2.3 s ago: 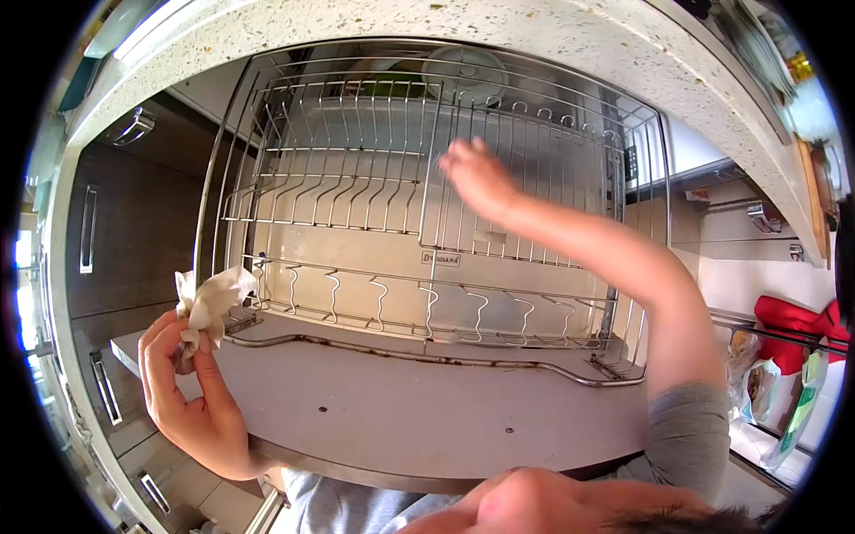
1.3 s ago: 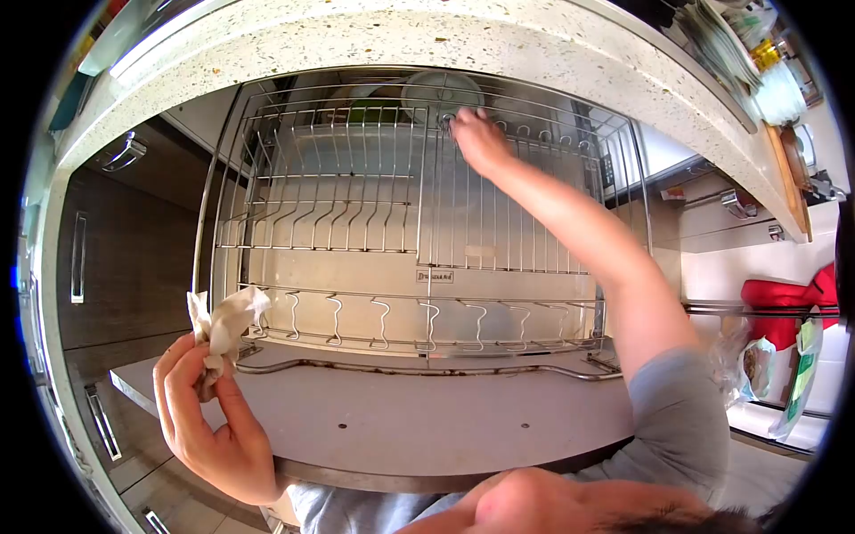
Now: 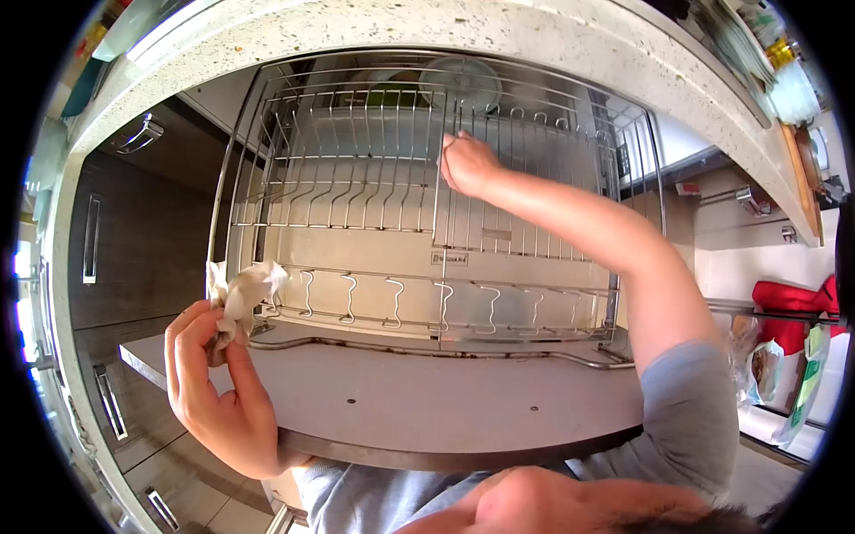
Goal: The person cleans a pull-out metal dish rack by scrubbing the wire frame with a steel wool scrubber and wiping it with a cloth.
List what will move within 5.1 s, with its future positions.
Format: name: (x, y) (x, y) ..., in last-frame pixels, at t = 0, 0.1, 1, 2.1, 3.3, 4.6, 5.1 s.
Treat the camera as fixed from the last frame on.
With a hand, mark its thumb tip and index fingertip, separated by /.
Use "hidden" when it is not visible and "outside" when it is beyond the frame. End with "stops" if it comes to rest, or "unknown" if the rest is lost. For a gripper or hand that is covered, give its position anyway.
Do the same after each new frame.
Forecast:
crumpled off-white cloth: (242, 298) (241, 297) (224, 305) (482, 161) (487, 140) (479, 197) (464, 147)
steel wool scrubber: hidden hidden hidden (740, 361) (712, 327) (703, 319) (703, 320)
left hand: (225, 343)/(215, 317) (227, 343)/(216, 319) (223, 345)/(210, 327) (490, 144)/(487, 136) (483, 127)/(478, 123) (480, 204)/(475, 200) (470, 159)/(461, 144)
right hand: (441, 158)/(450, 158) (442, 200)/(446, 192) (445, 166)/(453, 150) (741, 360)/(750, 348) (727, 326)/(723, 311) (715, 326)/(713, 308) (717, 326)/(714, 309)

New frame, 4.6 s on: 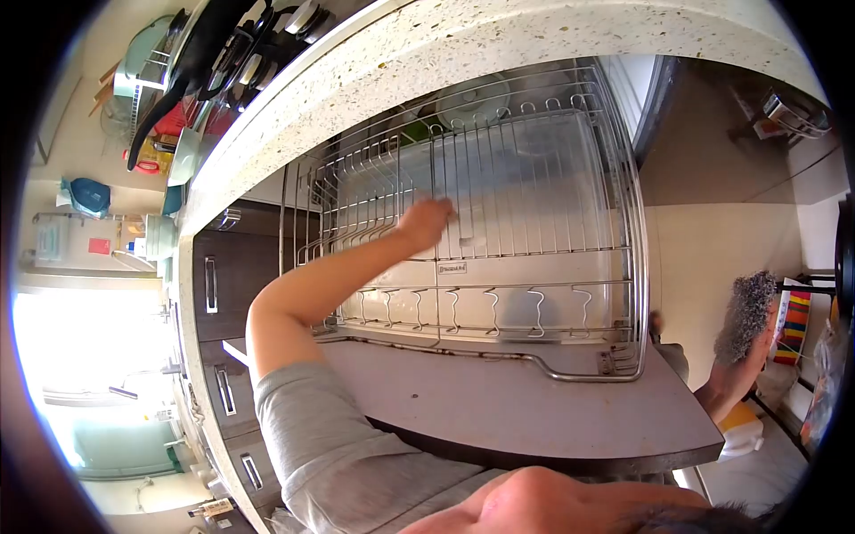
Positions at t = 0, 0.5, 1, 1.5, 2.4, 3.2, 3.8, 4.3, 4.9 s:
crumpled off-white cloth: (450, 214) (434, 173) (441, 238) (456, 205) (468, 193) (494, 177) (484, 134) (505, 268) (492, 134)
steel wool scrubber: (747, 315) (749, 317) (745, 309) (743, 306) (693, 251) stops
left hand: (450, 220)/(449, 217) (442, 181)/(432, 170) (445, 239)/(437, 236) (447, 217)/(450, 215) (457, 185)/(462, 182) (471, 180)/(478, 171) (487, 142)/(491, 132) (492, 270)/(505, 268) (487, 140)/(492, 129)
right hand: (763, 326)/(765, 297) (766, 327)/(768, 298) (764, 322)/(764, 289) (761, 318)/(760, 285) (708, 246)/(698, 235) stops

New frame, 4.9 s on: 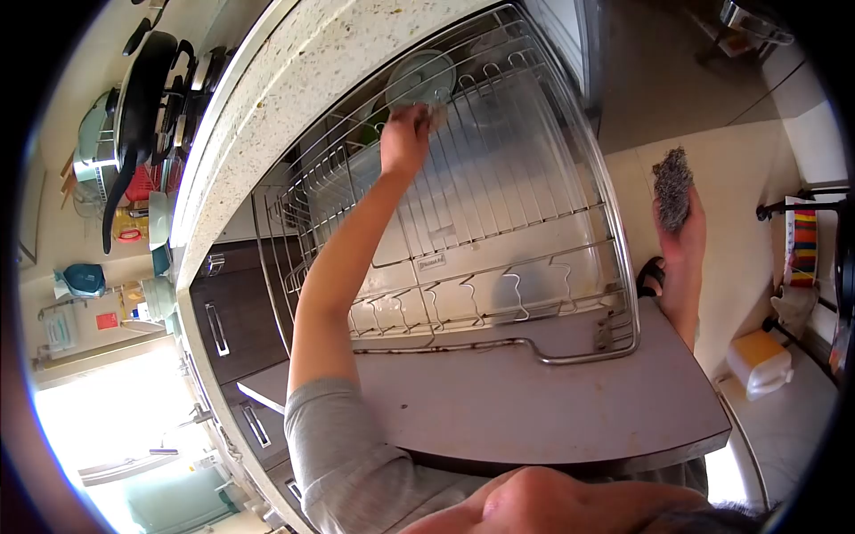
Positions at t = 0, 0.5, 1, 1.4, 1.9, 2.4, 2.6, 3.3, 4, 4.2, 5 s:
crumpled off-white cloth: (433, 117) (478, 195) (490, 193) (478, 114) (489, 83) (488, 127) (517, 211) (561, 230) (585, 204) (585, 232) (551, 114)
steel wool scrubber: (672, 188) (670, 188) (665, 189) (667, 198) (664, 196) (662, 197) stops
left hand: (429, 125)/(432, 112) (471, 201)/(475, 194) (482, 201)/(483, 199) (473, 117)/(475, 112) (486, 85)/(486, 81) (482, 126)/(482, 119) (506, 210)/(510, 203) (551, 239)/(557, 234) (575, 219)/(587, 215) (570, 235)/(582, 233) (550, 122)/(547, 117)
right hand: (687, 185)/(673, 174) (687, 185)/(672, 175) (681, 184)/(666, 174) (683, 192)/(668, 182) (681, 192)/(666, 182) (678, 194)/(664, 183) (678, 192)/(663, 181) (675, 191)/(660, 180) stops

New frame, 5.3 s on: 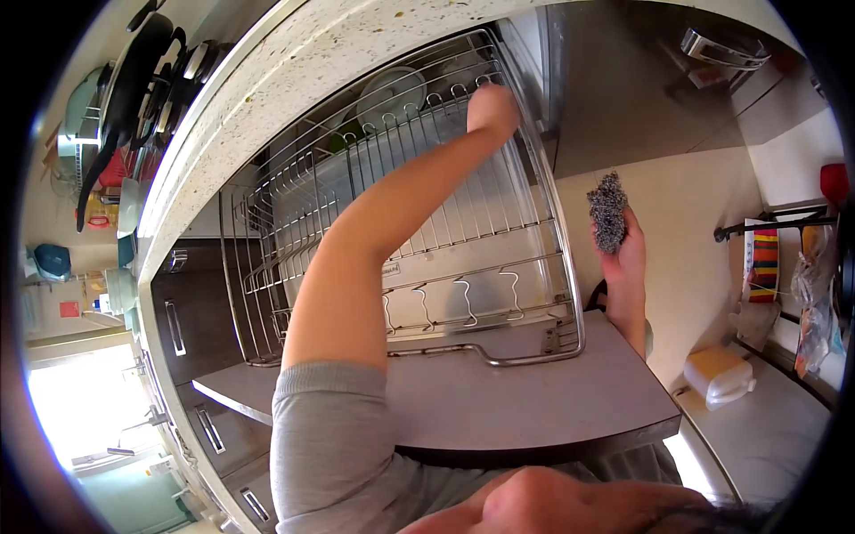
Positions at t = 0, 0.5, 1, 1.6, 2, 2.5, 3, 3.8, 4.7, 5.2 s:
crumpled off-white cloth: (516, 117) (533, 149) (521, 182) (482, 110) (488, 120) (486, 120) (481, 119) (520, 227) (474, 97) (496, 103)
steel wool scrubber: (608, 212) (604, 219) (601, 222) (567, 219) (566, 212) (562, 189) (558, 193) (605, 233) (590, 215) (594, 211)
left hand: (506, 106)/(505, 108) (517, 163)/(520, 155) (517, 185)/(514, 186) (486, 113)/(483, 112) (492, 123)/(484, 124) (486, 121)/(482, 121) (488, 119)/(486, 111) (527, 211)/(526, 204) (473, 100)/(474, 93) (497, 122)/(500, 117)
right hand: (625, 207)/(608, 200) (621, 213)/(607, 204) (619, 213)/(606, 201) (558, 208)/(563, 207) (558, 206)/(562, 205) (551, 177)/(552, 179) (551, 185)/(555, 186) (612, 215)/(608, 211) (603, 200)/(598, 192) (603, 201)/(597, 191)

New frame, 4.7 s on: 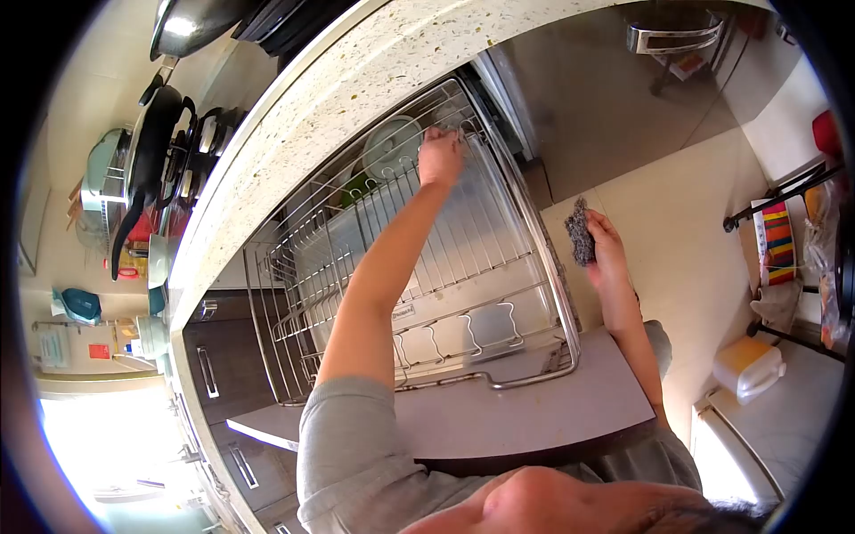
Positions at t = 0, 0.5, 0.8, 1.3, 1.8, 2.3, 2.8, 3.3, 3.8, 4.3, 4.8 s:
crumpled off-white cloth: (458, 140) (477, 142) (524, 272) (226, 361) (242, 388) (263, 334) (263, 373) (223, 399) stops
steel wool scrubber: (580, 232) (585, 228) (585, 226) (632, 225) (633, 288) (677, 287) (756, 279) (246, 372) (270, 378) (268, 334) (265, 357)
left hand: (458, 143)/(458, 136) (480, 160)/(483, 155) (513, 267)/(518, 262) (222, 373)/(215, 362) (235, 389)/(233, 387) (258, 333)/(255, 332) (262, 377)/(256, 377) (221, 403)/(221, 403) stops
right hand: (590, 216)/(584, 209) (591, 217)/(585, 208) (591, 212)/(585, 203) (646, 215)/(634, 201) (657, 298)/(647, 278) (701, 284)/(695, 254) (784, 289)/(783, 244) (247, 379)/(243, 367) (264, 369)/(261, 366) (262, 332)/(261, 326) (263, 355)/(262, 353)

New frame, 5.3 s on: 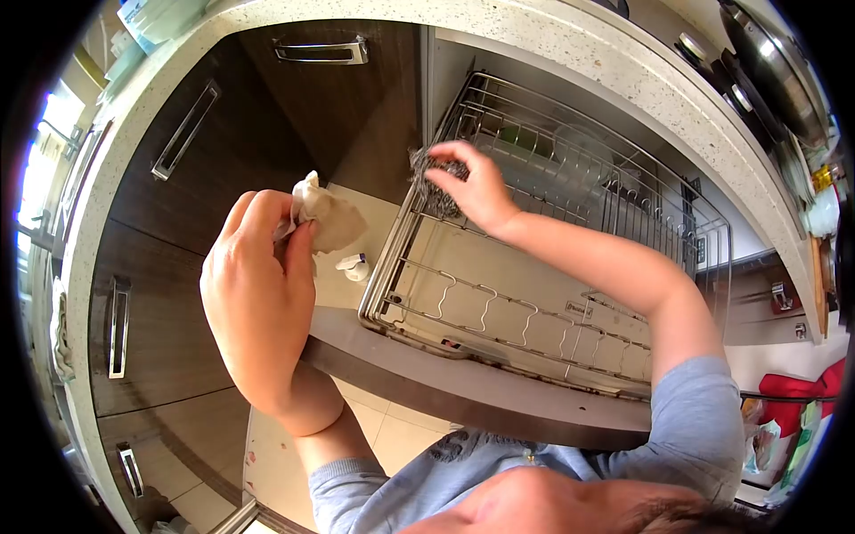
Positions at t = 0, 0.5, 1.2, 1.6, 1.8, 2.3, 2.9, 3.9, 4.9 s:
steel wool scrubber: (438, 178) (424, 199) (418, 202) (425, 170) (404, 269) (426, 178) (381, 308) (405, 325) (416, 326)
left hand: (301, 225)/(289, 220) (304, 226)/(292, 221) (306, 218)/(294, 213) (309, 222)/(298, 217) (312, 224)/(299, 219) (312, 226)/(296, 220) (319, 228)/(307, 219) (315, 226)/(305, 217) (319, 220)/(309, 211)
right hand: (429, 174)/(435, 158) (427, 186)/(429, 181) (428, 189)/(427, 187) (431, 176)/(432, 173) (399, 254)/(403, 251) (423, 164)/(426, 167) (394, 286)/(395, 281) (393, 318)/(385, 318) (406, 318)/(400, 316)

